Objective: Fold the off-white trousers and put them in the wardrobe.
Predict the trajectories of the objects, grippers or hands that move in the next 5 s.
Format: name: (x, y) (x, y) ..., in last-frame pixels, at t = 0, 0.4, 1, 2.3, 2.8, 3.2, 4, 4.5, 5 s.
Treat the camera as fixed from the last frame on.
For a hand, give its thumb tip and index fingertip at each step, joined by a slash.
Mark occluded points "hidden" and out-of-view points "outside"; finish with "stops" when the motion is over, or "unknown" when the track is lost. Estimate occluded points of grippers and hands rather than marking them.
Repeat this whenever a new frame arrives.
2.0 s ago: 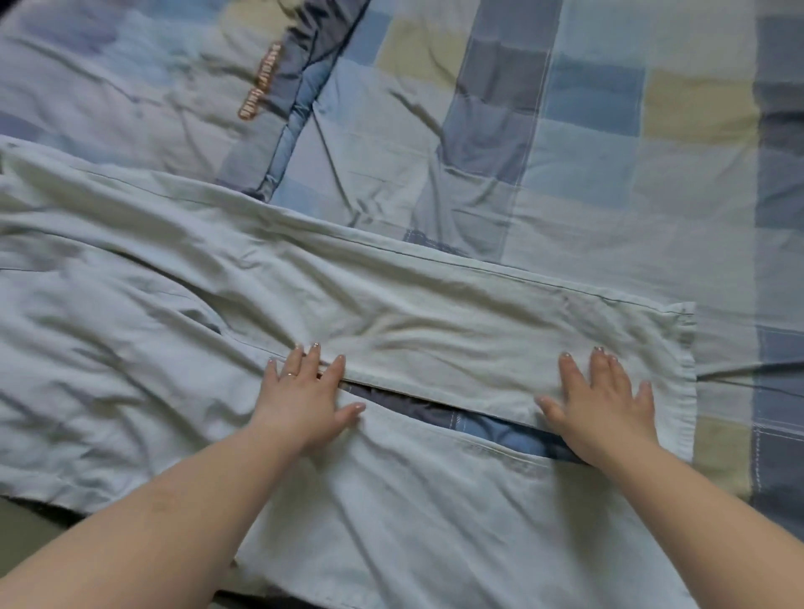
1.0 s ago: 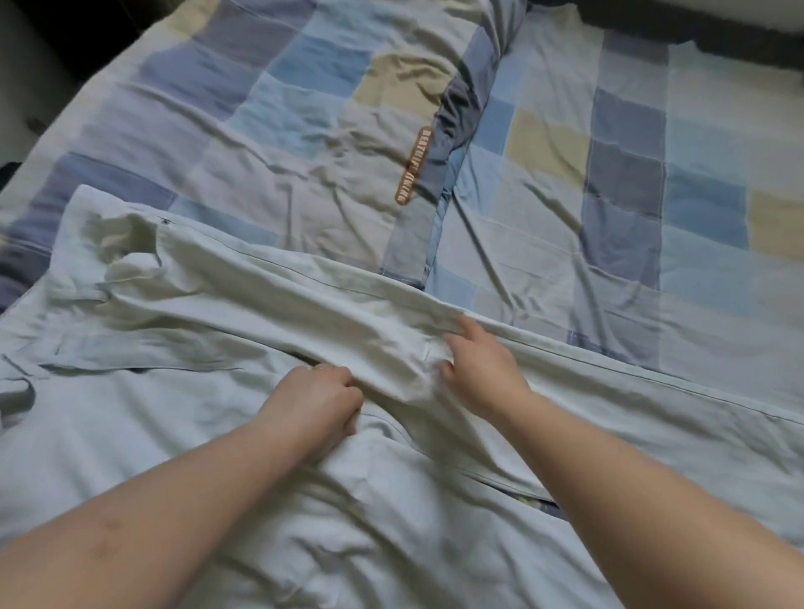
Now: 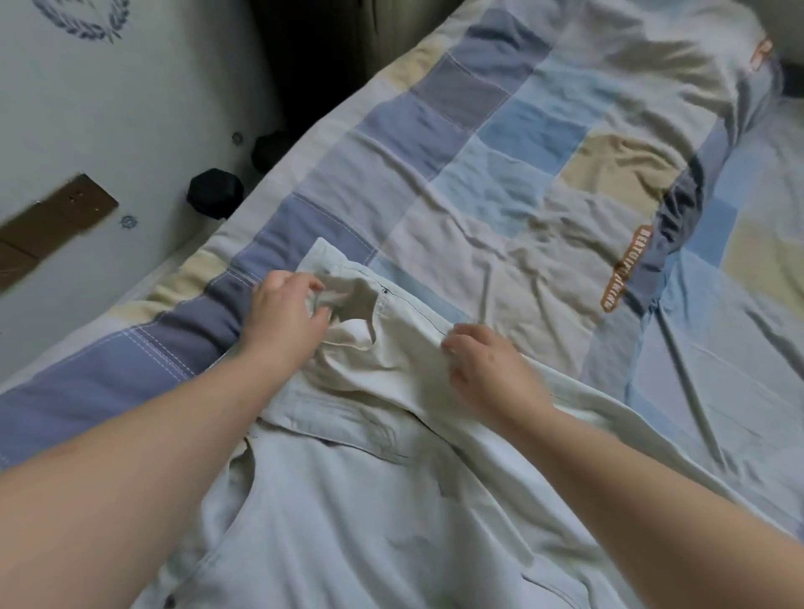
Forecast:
off-white trousers: (415, 483) (396, 489) (366, 477) (451, 569) outside outside outside outside (536, 493)
left hand: (322, 305)/(317, 284) (297, 276)/(296, 291) (298, 327)/(292, 331) outside outside outside outside outside/(21, 549) (286, 289)/(281, 290)
right hand: (456, 362)/(438, 339) (337, 380)/(344, 352) (320, 327)/(340, 340) outside outside outside outside outside (648, 460)/(644, 465)

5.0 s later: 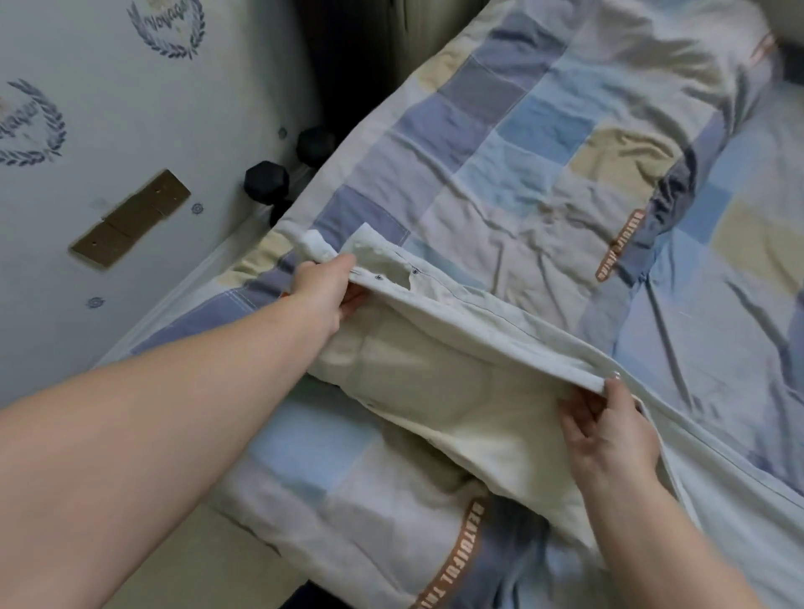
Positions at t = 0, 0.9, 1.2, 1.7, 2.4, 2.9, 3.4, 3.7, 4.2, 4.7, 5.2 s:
off-white trousers: (528, 402) (517, 353) (531, 387) (567, 413) (549, 431) (568, 440) (604, 462) (643, 497) (779, 557) (764, 533) (731, 521)
left hand: (355, 259)/(348, 260) (343, 275)/(324, 250) (352, 283)/(344, 259) (455, 409)/(456, 402) (442, 405)/(444, 381) (500, 461)/(509, 427) outside/(680, 580) outside/(707, 602) outside outside (742, 599)/(762, 573)
right hand: (604, 376)/(599, 378) (498, 433)/(484, 395) (469, 436)/(473, 407) (492, 477)/(508, 469) (470, 487)/(459, 509) (560, 548)/(551, 545) outside outside outside outside outside

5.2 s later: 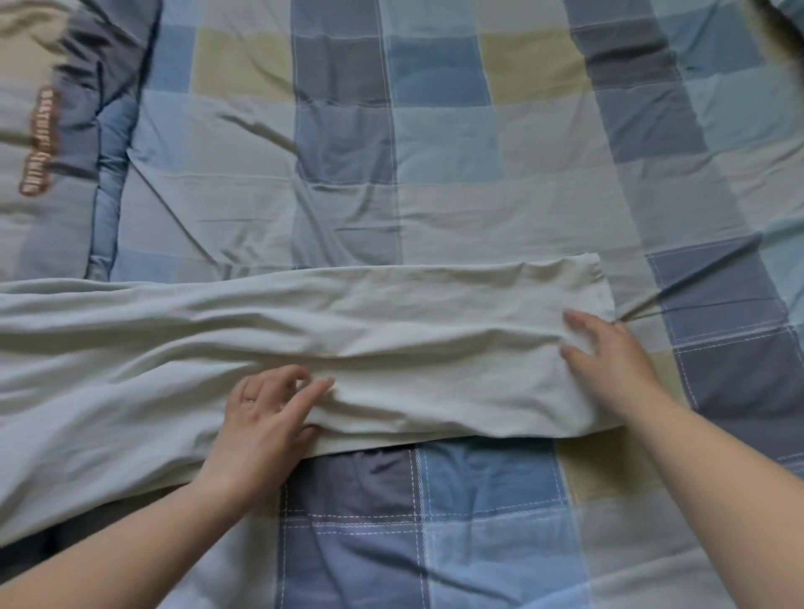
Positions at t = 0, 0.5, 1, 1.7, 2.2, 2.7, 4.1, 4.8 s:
off-white trousers: (264, 358) (237, 373) (157, 394) (126, 415) (109, 401) (111, 414) (188, 398) (223, 383)
left hand: (312, 425)/(325, 382) (232, 458)/(267, 424) (136, 515)/(147, 522) (71, 356)/(78, 339) (54, 275)/(59, 275) (139, 386)/(152, 344) (157, 333)/(158, 279) (308, 393)/(310, 347)
right hand: (561, 340)/(563, 308) (439, 441)/(423, 402) (329, 467)/(335, 466) (269, 437)/(259, 468) (215, 280)/(219, 285) (226, 319)/(232, 301) (266, 347)/(295, 300) (369, 282)/(375, 287)

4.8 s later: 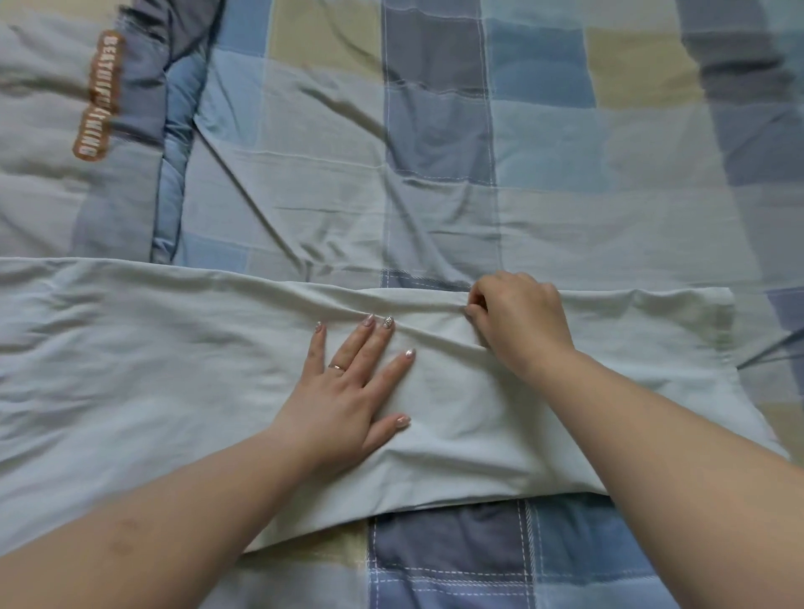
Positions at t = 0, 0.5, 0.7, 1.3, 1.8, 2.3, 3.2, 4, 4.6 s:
off-white trousers: (301, 396) (346, 393) (367, 394) (398, 392) (412, 392) (416, 387) (453, 386) outside hidden
left hand: (402, 417)/(395, 360) (429, 366)/(419, 309) (428, 359)/(410, 311) (430, 355)/(405, 316) (428, 353)/(408, 306) (498, 413)/(491, 359) (510, 424)/(496, 371) outside unknown
right hand: (472, 294)/(476, 299) (453, 371)/(468, 322) (537, 362)/(540, 326) (588, 286)/(587, 289) (567, 346)/(583, 295) (489, 374)/(495, 320) (715, 373)/(718, 351) outside outside

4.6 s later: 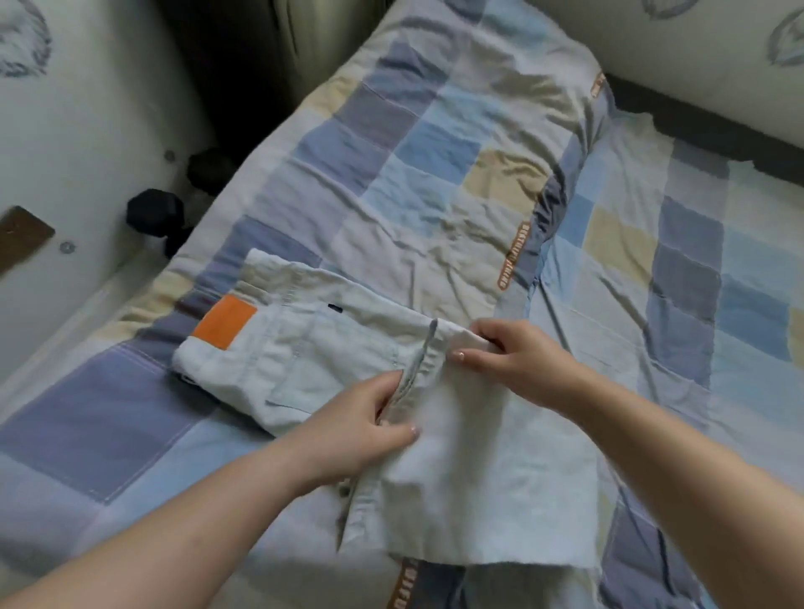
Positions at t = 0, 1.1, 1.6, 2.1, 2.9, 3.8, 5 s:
off-white trousers: (421, 421) (317, 370) (358, 381) (381, 383) (419, 397) (259, 315) (264, 342)
left hand: (414, 425)/(438, 391) (236, 310)/(250, 291) (357, 361)/(347, 326) (483, 431)/(477, 387) (507, 404)/(493, 390) (254, 208)/(248, 181) (364, 330)/(383, 311)
right hand: (446, 353)/(464, 360) (358, 313)/(367, 280) (429, 399)/(446, 366) (516, 445)/(507, 438) (517, 473)/(518, 426) (129, 318)/(172, 261) (292, 390)/(318, 359)

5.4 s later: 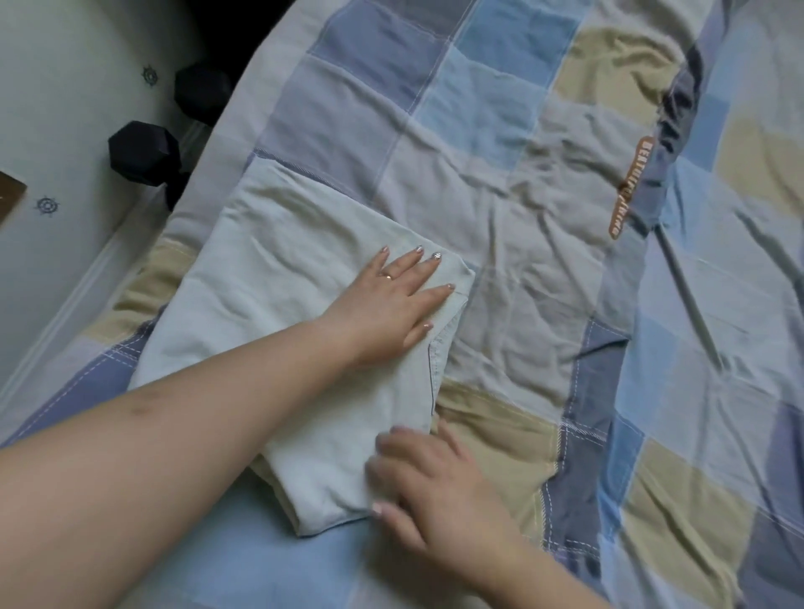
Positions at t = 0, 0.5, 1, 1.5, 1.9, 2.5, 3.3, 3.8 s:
off-white trousers: (314, 339) (328, 348) (331, 349) (355, 380) (579, 548) hidden hidden hidden
left hand: (432, 319)/(450, 277) (232, 329)/(190, 286) (278, 348)/(234, 249) (306, 395)/(268, 300) (534, 587)/(495, 450) unknown
right hand: (373, 505)/(372, 468) (378, 417)/(422, 342) (375, 392)/(443, 321) (409, 412)/(448, 337) (618, 581)/(701, 511) unknown

